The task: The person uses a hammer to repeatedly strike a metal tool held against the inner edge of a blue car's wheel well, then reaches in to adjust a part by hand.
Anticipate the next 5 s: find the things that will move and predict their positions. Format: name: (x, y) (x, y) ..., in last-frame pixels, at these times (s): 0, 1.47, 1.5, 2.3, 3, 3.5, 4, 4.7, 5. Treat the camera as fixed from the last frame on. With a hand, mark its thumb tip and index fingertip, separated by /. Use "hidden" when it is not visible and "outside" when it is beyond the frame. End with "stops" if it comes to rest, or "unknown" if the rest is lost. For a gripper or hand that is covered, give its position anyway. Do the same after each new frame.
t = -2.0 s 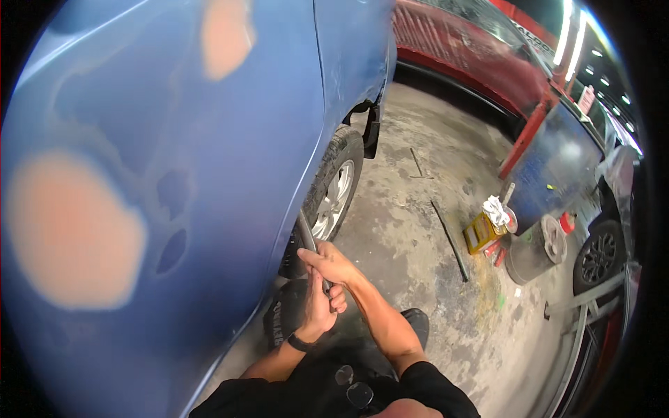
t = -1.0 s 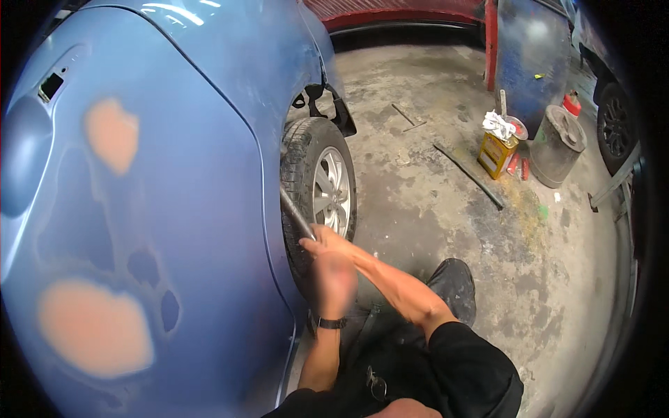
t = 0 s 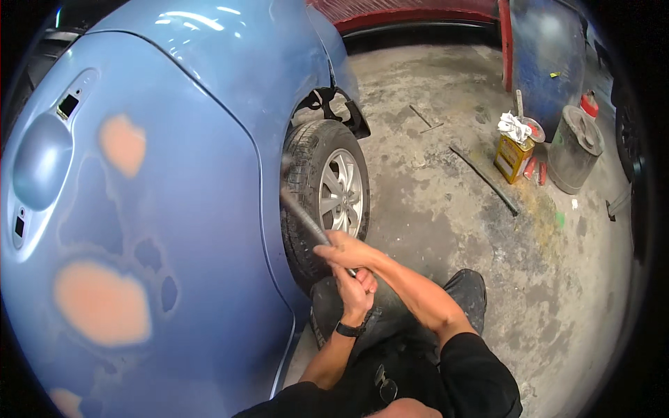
metal-handled hammer: (305, 218) (306, 228) (304, 234) (295, 249) (300, 225) (298, 243) (325, 227) (294, 228) (301, 235)
left hand: (329, 261)/(355, 266) (328, 263)/(348, 263) (328, 267)/(348, 266) (316, 276)/(341, 279) (319, 268)/(345, 276) (319, 276)/(345, 283) (340, 270)/(363, 268) (313, 262)/(334, 260) (319, 266)/(343, 269)
right hand: (318, 249)/(326, 250) (313, 254)/(321, 249) (313, 258)/(320, 253) (303, 265)/(312, 259) (309, 252)/(319, 248) (307, 262)/(317, 260) (326, 249)/(333, 254) (298, 244)/(312, 254) (304, 246)/(314, 256)

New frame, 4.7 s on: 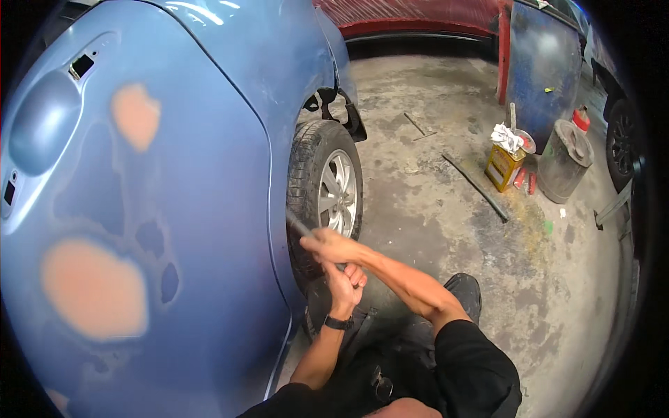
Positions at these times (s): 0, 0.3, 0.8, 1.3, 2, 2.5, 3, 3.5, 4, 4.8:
metal-handled hammer: (298, 225) (304, 232) (307, 215) (305, 198) (305, 221) (304, 213) (315, 218) (303, 218) (294, 220) (309, 195)
left hand: (315, 259)/(336, 259) (321, 264)/(345, 268) (327, 254)/(352, 263) (326, 234)/(347, 238) (322, 259)/(348, 267) (321, 254)/(344, 267) (331, 250)/(351, 257) (320, 257)/(342, 267) (310, 263)/(336, 272) (318, 231)/(340, 244)
right hand: (303, 240)/(315, 251) (307, 243)/(315, 254) (313, 233)/(322, 241) (311, 215)/(319, 227) (311, 234)/(317, 245) (310, 228)/(317, 238) (315, 225)/(319, 242) (306, 236)/(315, 247) (299, 241)/(308, 248) (307, 207)/(318, 216)

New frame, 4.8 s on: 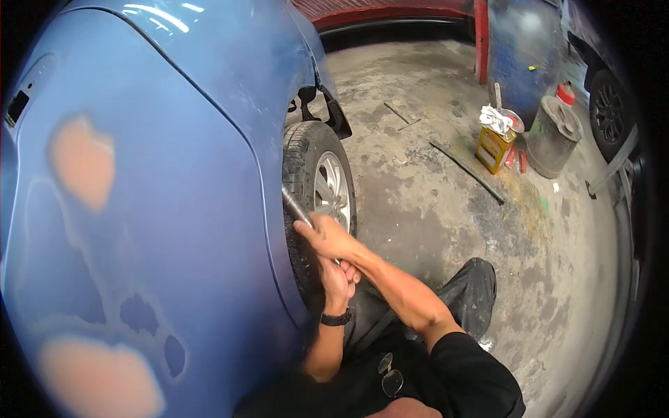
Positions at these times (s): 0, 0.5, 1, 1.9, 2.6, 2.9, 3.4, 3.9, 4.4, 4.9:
metal-handled hammer: (298, 211) (284, 245) (288, 234) (293, 197) (291, 228) (282, 246) (284, 255) (291, 262) (292, 263) (293, 254)
left hand: (313, 248)/(340, 259) (306, 267)/(328, 271) (309, 265)/(332, 263) (324, 244)/(342, 245) (316, 262)/(340, 265) (308, 267)/(331, 265) (307, 272)/(335, 272) (308, 277)/(335, 274) (312, 280)/(339, 280) (313, 280)/(338, 278)
right hand: (298, 225)/(310, 232) (282, 254)/(293, 259) (291, 245)/(301, 253) (305, 223)/(312, 232) (299, 245)/(304, 252) (285, 255)/(295, 260) (288, 260)/(297, 270) (289, 263)/(300, 273) (293, 267)/(300, 275) (297, 262)/(307, 272)

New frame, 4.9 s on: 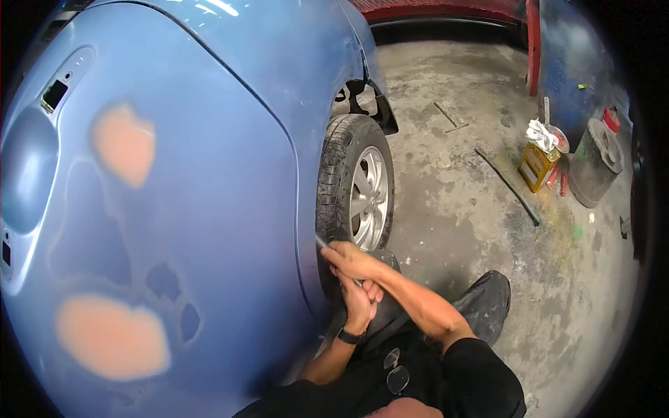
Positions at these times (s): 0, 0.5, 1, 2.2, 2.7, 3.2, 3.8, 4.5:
metal-handled hammer: (322, 243) (329, 223) (326, 218) (353, 229) (345, 179) (338, 195) (334, 202) (328, 185)
left hand: (338, 271)/(362, 273) (350, 264)/(376, 277) (346, 257)/(372, 265) (371, 273)/(386, 267) (364, 224)/(389, 223) (358, 247)/(381, 258) (351, 249)/(376, 261) (349, 257)/(373, 273)
right hand: (325, 251)/(333, 263) (338, 244)/(346, 250) (337, 233)/(342, 242) (354, 242)/(357, 256) (347, 205)/(356, 217) (343, 221)/(347, 228) (331, 222)/(339, 231) (318, 217)/(328, 178)

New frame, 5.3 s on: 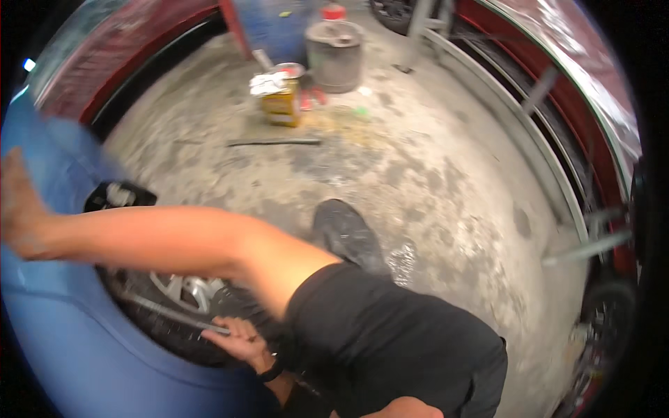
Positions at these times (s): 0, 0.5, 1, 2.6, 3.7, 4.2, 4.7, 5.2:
metal-handled hammer: (167, 311) (157, 308) (154, 306) (140, 307) (136, 295) (152, 317) (169, 337) (164, 323)
left hand: (203, 334)/(220, 322) (209, 330)/(228, 316) (197, 326)/(221, 311) (182, 327)/(201, 318) (193, 313)/(206, 301) (177, 309)/(192, 298) (195, 336)/(206, 325) (198, 326)/(209, 315)
right hand: (11, 224)/(14, 208) (81, 169)/(97, 172) (173, 325)/(188, 325) (159, 325)/(174, 325) (163, 306)/(174, 307) (161, 312)/(165, 315) (178, 345)/(188, 347) (173, 328)/(184, 329)

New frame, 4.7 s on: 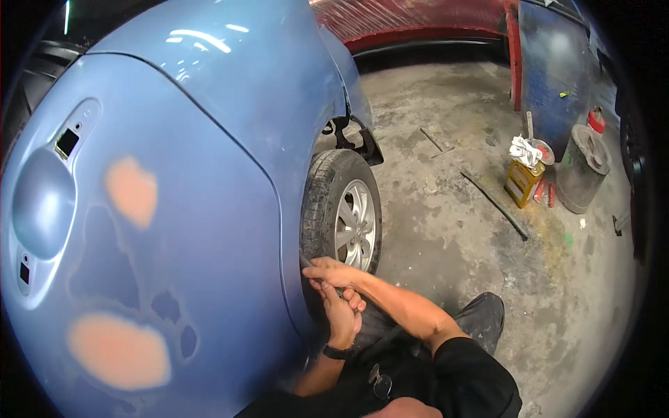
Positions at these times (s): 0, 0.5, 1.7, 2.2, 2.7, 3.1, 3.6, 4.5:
metal-handled hammer: (305, 261) (313, 250) (368, 211) (312, 249) (340, 227) (361, 210) (308, 269) (329, 210)
left hand: (324, 280)/(340, 282) (333, 277)/(349, 279) (387, 262)/(396, 258) (335, 274)/(347, 273) (354, 243)/(368, 247) (378, 264)/(391, 272) (322, 289)/(352, 301) (345, 251)/(368, 250)
right hand: (304, 271)/(308, 279) (316, 260)/(320, 267) (372, 240)/(375, 245) (312, 263)/(322, 269) (334, 229)/(335, 236) (366, 241)/(367, 249) (308, 282)/(317, 284) (337, 228)/(342, 235)

